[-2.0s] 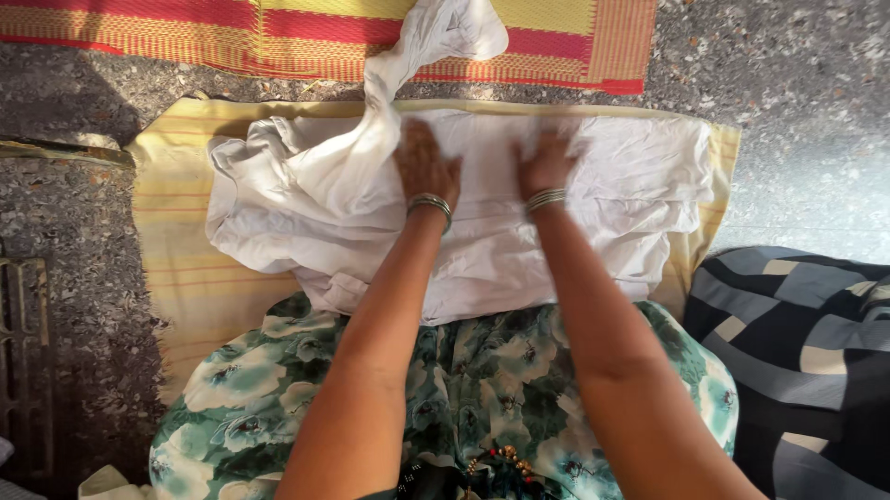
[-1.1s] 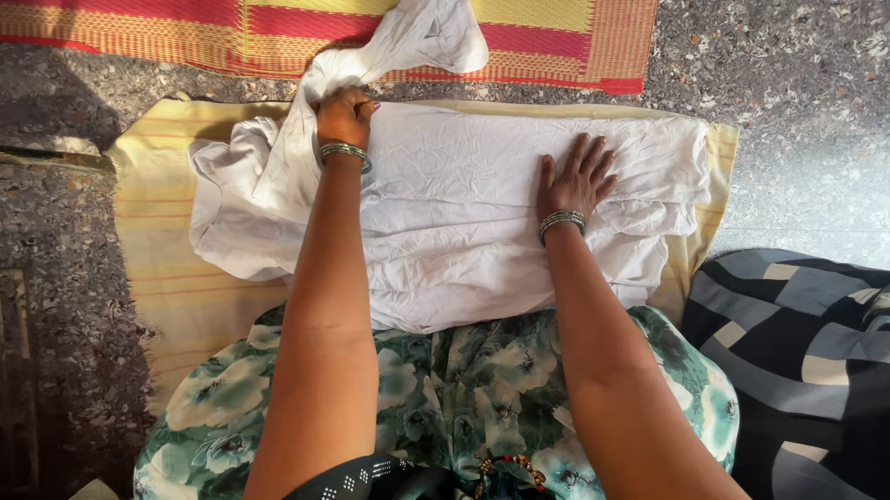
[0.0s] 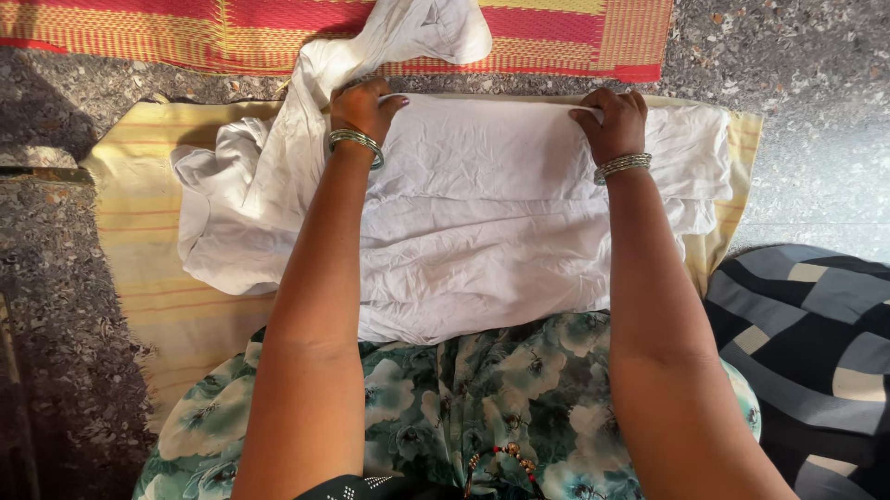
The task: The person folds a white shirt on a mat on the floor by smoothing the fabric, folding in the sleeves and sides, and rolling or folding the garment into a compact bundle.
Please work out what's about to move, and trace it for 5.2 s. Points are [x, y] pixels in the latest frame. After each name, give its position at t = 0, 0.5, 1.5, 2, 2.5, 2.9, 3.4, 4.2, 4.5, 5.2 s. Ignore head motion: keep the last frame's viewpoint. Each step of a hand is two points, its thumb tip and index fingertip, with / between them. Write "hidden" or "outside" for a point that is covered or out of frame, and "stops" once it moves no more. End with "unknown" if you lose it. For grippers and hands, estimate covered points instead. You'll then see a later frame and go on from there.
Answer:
white long-sleeved shirt: [462, 211] [455, 209] [455, 209] [455, 209] [455, 209] [441, 217] [432, 218] [433, 209] [457, 205] [447, 219]
left hand: [406, 100]/[389, 96] [476, 128]/[465, 80] [490, 149]/[476, 104] [382, 144]/[330, 115] [400, 195]/[361, 161] [398, 197]/[356, 161] [397, 194]/[356, 167] [405, 195]/[375, 178] [437, 213]/[415, 189] [342, 186]/[348, 177]
right hand: [570, 115]/[584, 109] [496, 124]/[519, 78] [502, 141]/[535, 99] [569, 115]/[627, 93] [508, 154]/[557, 117] [332, 126]/[344, 118] [391, 76]/[360, 81] [632, 31]/[641, 9] [658, 130]/[634, 124] [672, 117]/[680, 118]

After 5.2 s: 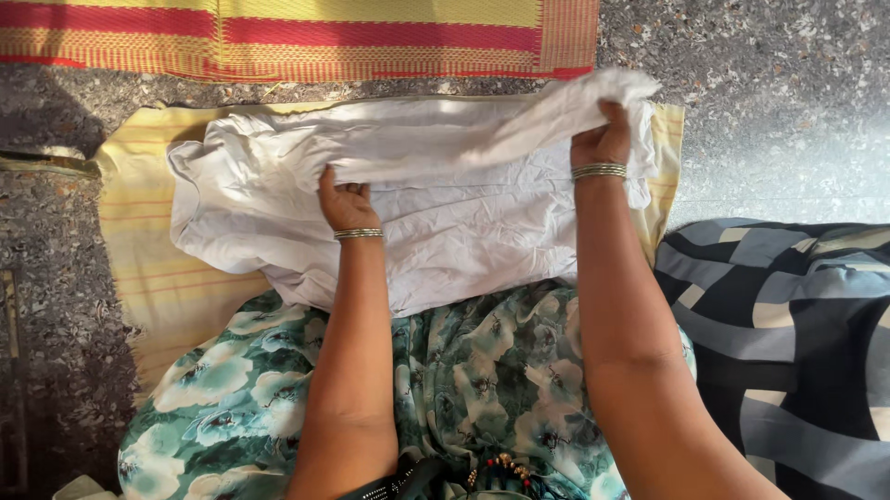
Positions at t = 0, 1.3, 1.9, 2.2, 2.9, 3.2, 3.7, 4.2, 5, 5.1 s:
left hand: [327, 167]/[332, 162] [363, 186]/[350, 179] [345, 173]/[346, 179] [307, 162]/[324, 154] [335, 183]/[336, 191] [322, 182]/[295, 193] [400, 142]/[386, 113] [322, 127]/[292, 93] [239, 129]/[233, 116] [242, 125]/[233, 119]
right hand: [604, 102]/[611, 103] [604, 118]/[604, 110] [586, 114]/[599, 111] [676, 61]/[675, 59] [628, 108]/[638, 111] [632, 143]/[651, 120] [481, 141]/[513, 110] [539, 126]/[582, 105] [534, 129]/[577, 109] [534, 129]/[577, 110]

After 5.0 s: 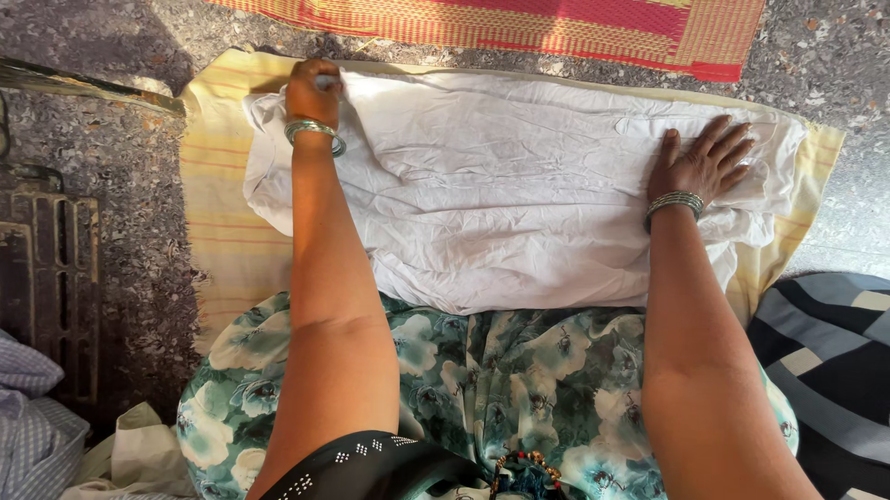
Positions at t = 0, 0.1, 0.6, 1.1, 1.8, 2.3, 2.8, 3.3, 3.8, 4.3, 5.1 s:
left hand: [334, 86]/[331, 70] [338, 81]/[330, 74] [297, 80]/[287, 58] [280, 53]/[273, 50] [306, 90]/[306, 106] [351, 110]/[340, 124] [411, 169]/[390, 161] [371, 188]/[369, 181] [503, 141]/[480, 100] [367, 111]/[328, 73] [498, 123]/[468, 78]
right hand: [669, 131]/[732, 114] [669, 132]/[732, 116] [667, 133]/[729, 116] [667, 132]/[726, 115] [662, 134]/[723, 115] [659, 131]/[721, 114] [664, 137]/[720, 121] stops

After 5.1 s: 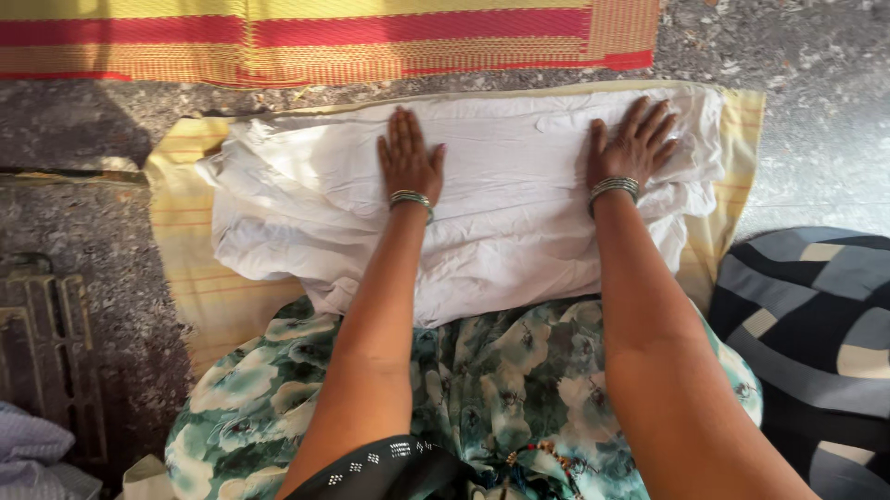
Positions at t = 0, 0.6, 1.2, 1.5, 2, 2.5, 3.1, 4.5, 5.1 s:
left hand: [444, 141]/[408, 106] [316, 145]/[270, 124] [480, 143]/[447, 103] [522, 160]/[512, 120] [495, 162]/[489, 118] [402, 141]/[376, 109] [344, 135]/[303, 109] [474, 322]/[455, 254] [453, 286]/[458, 281]
right hand: [595, 123]/[649, 98] [592, 125]/[645, 97] [592, 124]/[644, 97] [595, 126]/[648, 98] [468, 163]/[484, 121] [572, 122]/[619, 88] [580, 119]/[628, 88] [552, 265]/[552, 240] [550, 322]/[545, 284]

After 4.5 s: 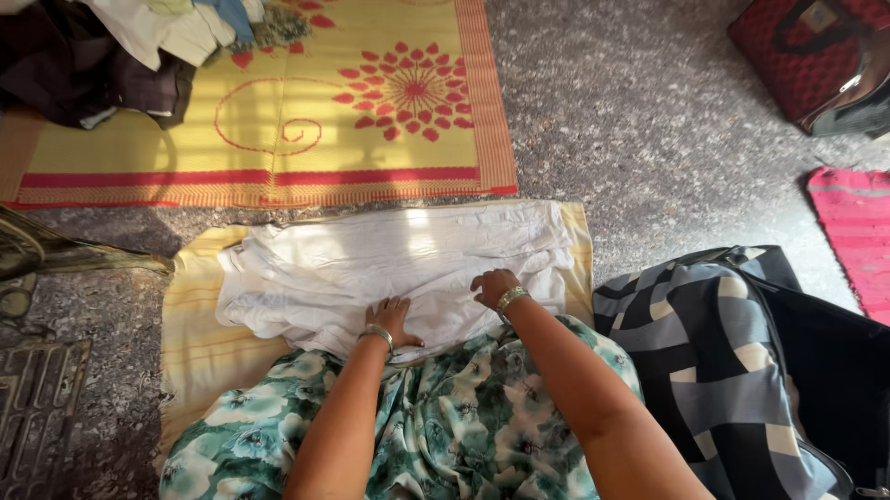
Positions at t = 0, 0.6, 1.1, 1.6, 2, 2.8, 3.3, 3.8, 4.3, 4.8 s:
white long-sleeved shirt: [403, 274] [403, 274] [408, 266] [405, 268] [405, 262] [409, 266] [413, 268] [405, 258] stops
left hand: [423, 342]/[408, 297] [407, 321]/[410, 319] [387, 326]/[378, 324] [392, 320]/[391, 315] [403, 314]/[400, 310] [413, 341]/[403, 323] [465, 432]/[473, 413] [467, 451]/[432, 445] [413, 323]/[411, 316] [402, 337]/[403, 322]
right hand: [474, 301]/[473, 287] [477, 334]/[471, 309] [478, 288]/[481, 286] [475, 298]/[479, 295] [479, 267]/[484, 265] [539, 298]/[541, 288] [508, 411]/[483, 378] [565, 279]/[589, 266] [571, 256]/[573, 253] [584, 282]/[593, 270]

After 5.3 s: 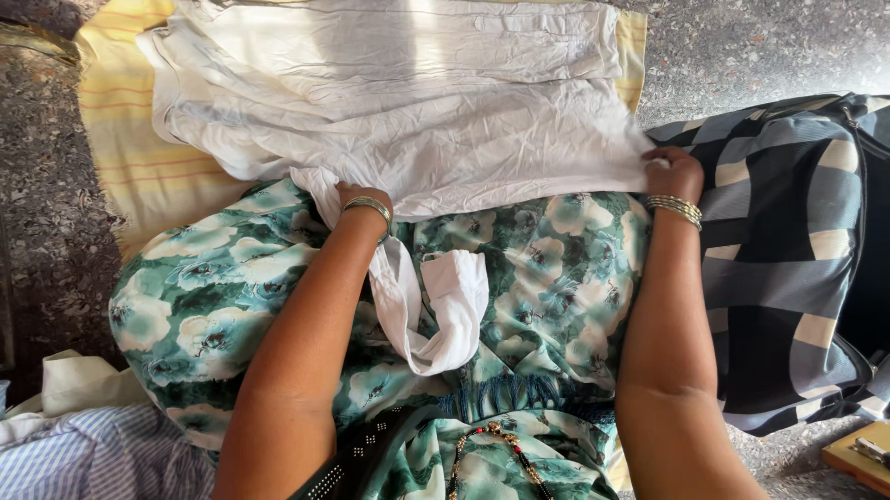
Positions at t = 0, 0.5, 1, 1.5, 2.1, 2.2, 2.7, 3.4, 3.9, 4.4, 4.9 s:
white long-sleeved shirt: [396, 100] [406, 108] [398, 113] [404, 111] [394, 100] [393, 97] [392, 103] [393, 115] [405, 122] [410, 125] [401, 111]
left hand: [378, 220]/[374, 205] [369, 230]/[371, 216] [388, 205]/[393, 199] [379, 211]/[377, 211] [417, 184]/[403, 163] [438, 214]/[413, 178] [423, 174]/[410, 184] [431, 223]/[419, 213] [403, 238]/[410, 219] [365, 243]/[337, 219] [301, 158]/[297, 153]
right hand: [656, 167]/[649, 157] [649, 181]/[645, 179] [662, 165]/[643, 149] [645, 182]/[652, 182] [657, 162]/[643, 144] [665, 159]/[650, 145] [515, 146]/[502, 133] [512, 207]/[515, 194] [503, 218]/[498, 211] [512, 222]/[516, 201] [527, 176]/[531, 164]

